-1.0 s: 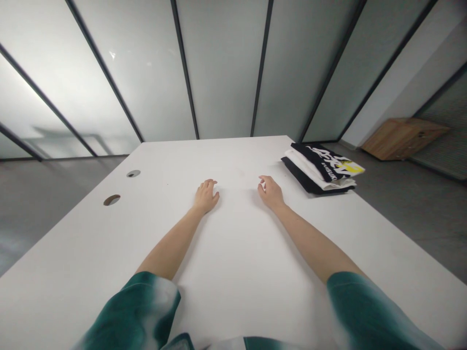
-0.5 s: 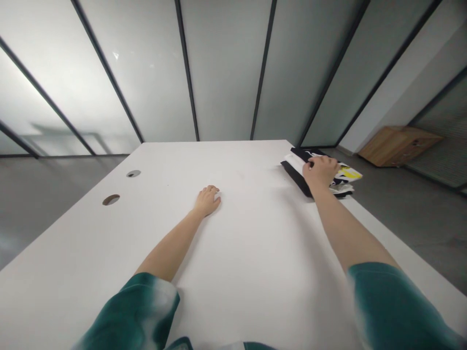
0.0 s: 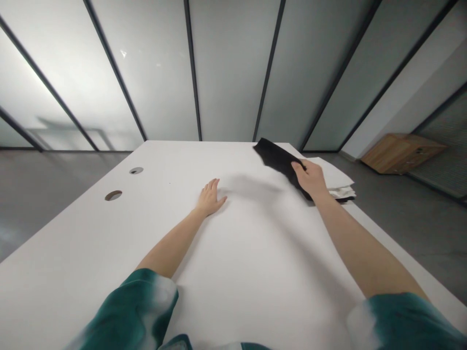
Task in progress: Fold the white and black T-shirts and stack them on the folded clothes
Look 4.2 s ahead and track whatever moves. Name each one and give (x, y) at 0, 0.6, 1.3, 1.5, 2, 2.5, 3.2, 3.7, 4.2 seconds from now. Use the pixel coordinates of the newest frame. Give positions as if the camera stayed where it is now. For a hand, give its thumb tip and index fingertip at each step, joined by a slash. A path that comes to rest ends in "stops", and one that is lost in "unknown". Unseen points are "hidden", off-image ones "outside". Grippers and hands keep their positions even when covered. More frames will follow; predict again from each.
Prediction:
black T-shirt with yellow and white print: (285, 163) (229, 198) (243, 191) (235, 200) (236, 198) (204, 194) (207, 201) (205, 193) hidden
right hand: (295, 161)/(292, 163) (236, 214)/(232, 203) (271, 136)/(269, 132) (249, 185)/(248, 184) (256, 193)/(255, 191) (235, 219)/(232, 219) (252, 200)/(249, 202) (251, 203)/(248, 205) (249, 204)/(246, 207)

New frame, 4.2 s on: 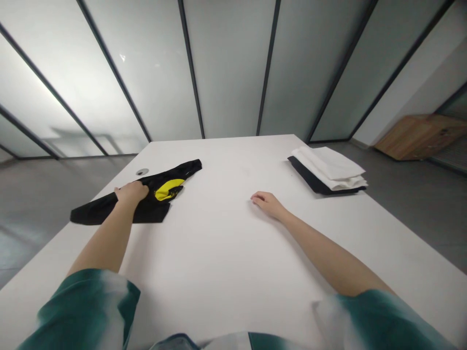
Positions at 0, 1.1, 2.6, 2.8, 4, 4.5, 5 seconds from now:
black T-shirt with yellow and white print: hidden (151, 195) (136, 200) stops
white T-shirt: (332, 162) (332, 162) (239, 194) (233, 189) (228, 179) (246, 194) (234, 162)
right hand: (254, 199)/(251, 202) (253, 201)/(250, 203) (261, 175)/(259, 171) (232, 204)/(233, 197) (257, 188)/(254, 183) (259, 190)/(256, 186) (291, 133)/(290, 134)

